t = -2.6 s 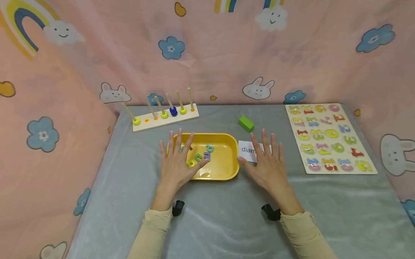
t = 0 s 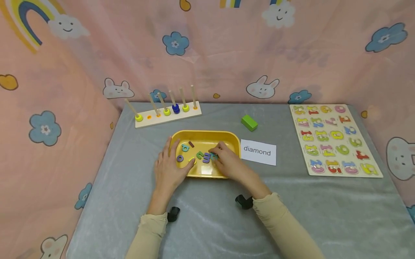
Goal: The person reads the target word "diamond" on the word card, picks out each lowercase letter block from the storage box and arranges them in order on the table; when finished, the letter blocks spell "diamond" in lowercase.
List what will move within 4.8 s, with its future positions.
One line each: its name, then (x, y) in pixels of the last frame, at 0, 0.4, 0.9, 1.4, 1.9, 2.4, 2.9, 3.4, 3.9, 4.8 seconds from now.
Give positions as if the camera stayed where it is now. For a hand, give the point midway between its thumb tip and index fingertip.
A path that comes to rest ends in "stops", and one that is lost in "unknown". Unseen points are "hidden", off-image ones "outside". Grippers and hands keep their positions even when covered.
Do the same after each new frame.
teal letter d block: (213, 155) (242, 147) (248, 164) (245, 171) stops
dark red letter i block: (191, 144) (191, 144) (191, 144) (191, 144) (191, 144) (191, 144) (197, 147) (203, 150) (209, 154) (256, 167)
right hand: (218, 155) (247, 146) (255, 161) (253, 168) (243, 153) (201, 153) (196, 150) (199, 148) (218, 155) (260, 167)

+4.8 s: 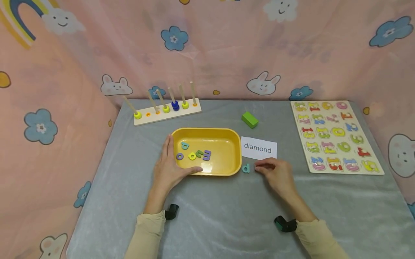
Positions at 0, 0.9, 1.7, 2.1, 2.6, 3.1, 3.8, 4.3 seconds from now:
yellow letter a block: (192, 156) (192, 156) (192, 156) (192, 156) (192, 157) (205, 154) (261, 164) (260, 169)
right hand: (261, 165) (256, 164) (213, 158) (204, 157) (198, 157) (210, 153) (266, 163) (267, 166)

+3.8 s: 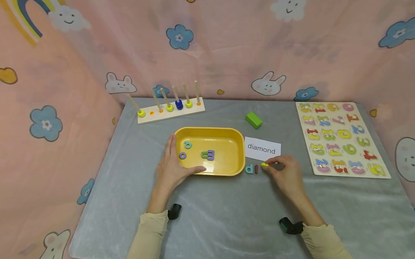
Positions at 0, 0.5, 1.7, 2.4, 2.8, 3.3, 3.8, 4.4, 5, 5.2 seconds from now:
purple letter m block: (211, 155) (211, 155) (211, 155) (211, 155) (211, 154) (212, 150) (240, 143) (272, 154) (272, 170) (272, 170)
right hand: (270, 165) (271, 167) (244, 154) (215, 154) (214, 155) (216, 151) (242, 140) (277, 152) (280, 166) (280, 167)

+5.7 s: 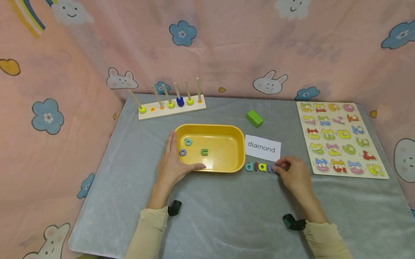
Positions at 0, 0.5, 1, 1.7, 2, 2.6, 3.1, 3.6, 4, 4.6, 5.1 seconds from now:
purple letter o block: (183, 153) (183, 153) (183, 153) (183, 152) (189, 155) (204, 151) (254, 153) (284, 165) (286, 169) stops
right hand: (280, 165) (255, 151) (208, 155) (191, 157) (197, 158) (209, 151) (257, 155) (286, 165) (288, 169) (287, 168) (261, 161)

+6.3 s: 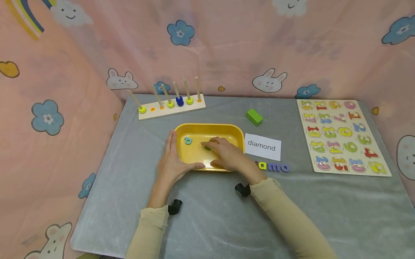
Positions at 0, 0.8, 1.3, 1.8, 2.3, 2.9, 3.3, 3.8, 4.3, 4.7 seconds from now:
green letter n block: (207, 147) (213, 148) (246, 143) (286, 149) (294, 168) stops
right hand: (212, 153) (216, 150) (249, 144) (290, 147) (298, 164) (297, 164) (269, 153) (217, 150) (199, 144) (196, 148)

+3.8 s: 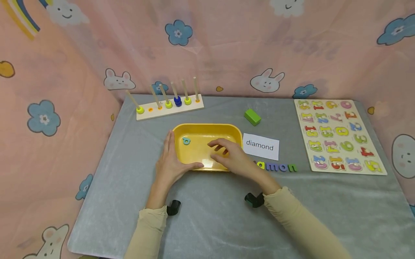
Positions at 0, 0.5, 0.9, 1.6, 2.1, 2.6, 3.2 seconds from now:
teal letter d block: (186, 140) (186, 140) (186, 141) (207, 145) (251, 144) (297, 153) (302, 167)
right hand: (216, 150) (197, 144) (195, 148) (214, 148) (256, 144) (298, 152) (306, 164)

